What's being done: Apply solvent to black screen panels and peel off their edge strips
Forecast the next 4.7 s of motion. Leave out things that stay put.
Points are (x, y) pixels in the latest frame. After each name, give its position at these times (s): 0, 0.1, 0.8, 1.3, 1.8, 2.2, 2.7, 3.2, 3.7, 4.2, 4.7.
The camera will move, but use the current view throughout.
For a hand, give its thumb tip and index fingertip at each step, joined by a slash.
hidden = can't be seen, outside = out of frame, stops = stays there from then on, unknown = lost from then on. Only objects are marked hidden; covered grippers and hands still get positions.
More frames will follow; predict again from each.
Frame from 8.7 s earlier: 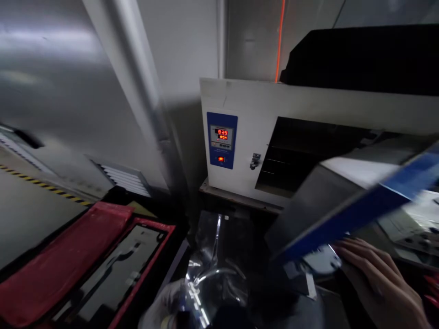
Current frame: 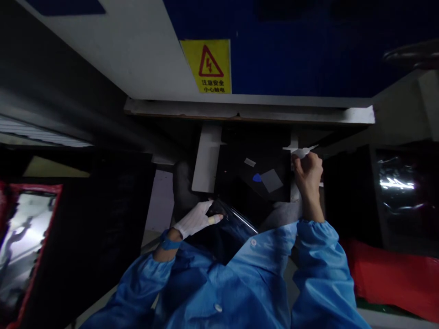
black screen panel: (235, 224) (236, 224) (235, 221) (235, 221) (235, 224) (234, 223) (234, 222) (236, 220) (234, 225) (231, 212) (230, 209)
small solvent squeeze bottle: (302, 153) (310, 156) (276, 223) (275, 220) (276, 220) (276, 220) (278, 221) (301, 211) (282, 136) stops
small metal razor blade: (250, 162) (250, 162) (250, 162) (250, 162) (250, 162) (250, 162) (250, 162) (250, 162) (250, 162) (246, 160) (230, 172)
left hand: (223, 215)/(220, 213) (224, 215)/(221, 213) (224, 220)/(222, 218) (224, 221)/(221, 219) (224, 222)/(221, 221) (224, 223)/(220, 221) (225, 222)/(221, 220) (223, 220)/(222, 217) (222, 216)/(222, 213) (216, 203)/(214, 199) unknown
right hand: (293, 151)/(297, 156) (300, 156)/(302, 161) (268, 220)/(268, 223) (267, 216)/(268, 221) (268, 217)/(270, 223) (269, 217)/(271, 224) (271, 219)/(272, 226) (298, 212)/(294, 215) (277, 140)/(281, 140) (248, 160)/(253, 158) (238, 172)/(240, 174)

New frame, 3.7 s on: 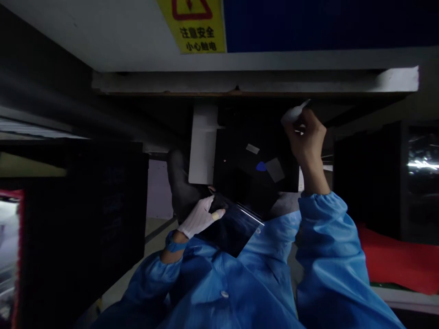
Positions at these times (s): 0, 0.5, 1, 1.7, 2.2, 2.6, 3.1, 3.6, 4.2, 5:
black screen panel: (237, 218) (233, 203) (232, 200) (231, 196) (231, 197) (232, 196) (232, 196) (232, 196) (216, 183) (220, 181)
small metal razor blade: (252, 148) (249, 146) (232, 162) hidden hidden hidden hidden hidden hidden hidden
left hand: (223, 209)/(224, 204) (217, 195)/(215, 190) unknown
right hand: (286, 120)/(291, 120) (251, 145)/(256, 143) (240, 162)/(242, 163) (235, 169)/(239, 170) (236, 170)/(240, 173) (241, 170)/(243, 174) (245, 168)/(244, 175) (246, 168)/(245, 176) (229, 161)/(239, 170) (233, 162)/(241, 171)

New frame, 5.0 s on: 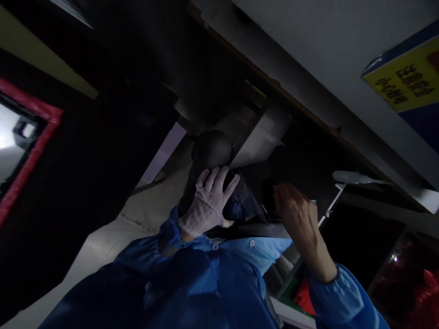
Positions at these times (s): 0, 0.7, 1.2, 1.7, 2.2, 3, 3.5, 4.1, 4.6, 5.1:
black screen panel: (247, 193) (248, 193) (285, 208) (295, 206) (292, 207) (292, 206) (291, 206) (291, 206) (294, 208) (296, 211)
left hand: (231, 220)/(236, 175) (230, 219)/(236, 175) (254, 224)/(288, 184) (266, 215)/(305, 189) (264, 218)/(303, 189) (265, 218)/(302, 188) (264, 216)/(302, 187) (264, 214)/(302, 186) (267, 214)/(304, 186) (266, 221)/(304, 186)
right hand: (278, 188)/(275, 197) (276, 187)/(275, 198) (325, 219)/(313, 224) (323, 224)/(313, 224) (321, 224)/(311, 225) (320, 223)/(310, 224) (318, 222)/(308, 223) (318, 222)/(309, 220) (332, 224)/(322, 227) (365, 211)/(340, 218)

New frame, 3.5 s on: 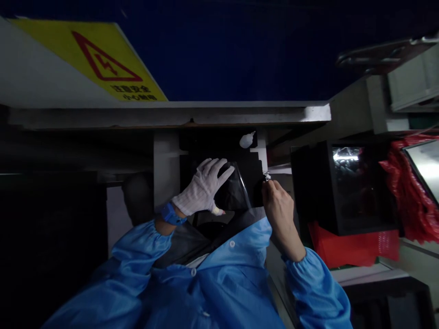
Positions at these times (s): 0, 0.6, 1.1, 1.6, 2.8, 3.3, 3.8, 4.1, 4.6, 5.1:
black screen panel: (235, 187) (236, 187) (238, 187) (237, 190) (209, 247) (203, 286) (191, 298) (180, 308) (178, 303) (189, 290)
blue plastic pry pick: hidden hidden hidden hidden (226, 187) (226, 187) (226, 187) (220, 201) (207, 232) (183, 287)
left hand: (221, 212)/(231, 167) (220, 210)/(231, 165) (221, 209)/(232, 165) (220, 216)/(229, 166) (198, 264)/(127, 242) (189, 276)/(195, 272) unknown
right hand: (264, 185)/(261, 190) (264, 185)/(260, 188) (269, 180)/(268, 187) (267, 156)/(270, 171) (224, 257)/(222, 240) (221, 276)/(220, 259) (228, 218)/(229, 208) (223, 181)/(227, 177) (210, 195)/(214, 188) (204, 271)/(187, 279)

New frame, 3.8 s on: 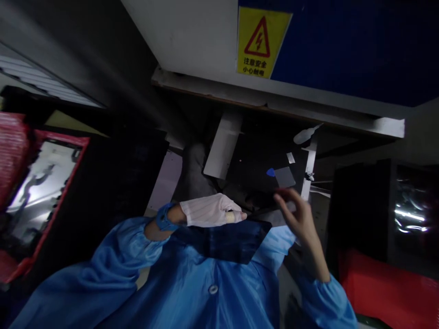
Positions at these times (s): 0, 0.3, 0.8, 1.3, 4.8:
black screen panel: (235, 238) (230, 237) (227, 234) (230, 235) (242, 220)
blue plastic pry pick: (270, 172) (267, 180) (260, 195) (250, 218) (268, 213)
right hand: (271, 195)/(268, 192) (265, 170)/(270, 169) (262, 170)/(264, 167) (255, 218)/(242, 216) (282, 223)/(267, 217)

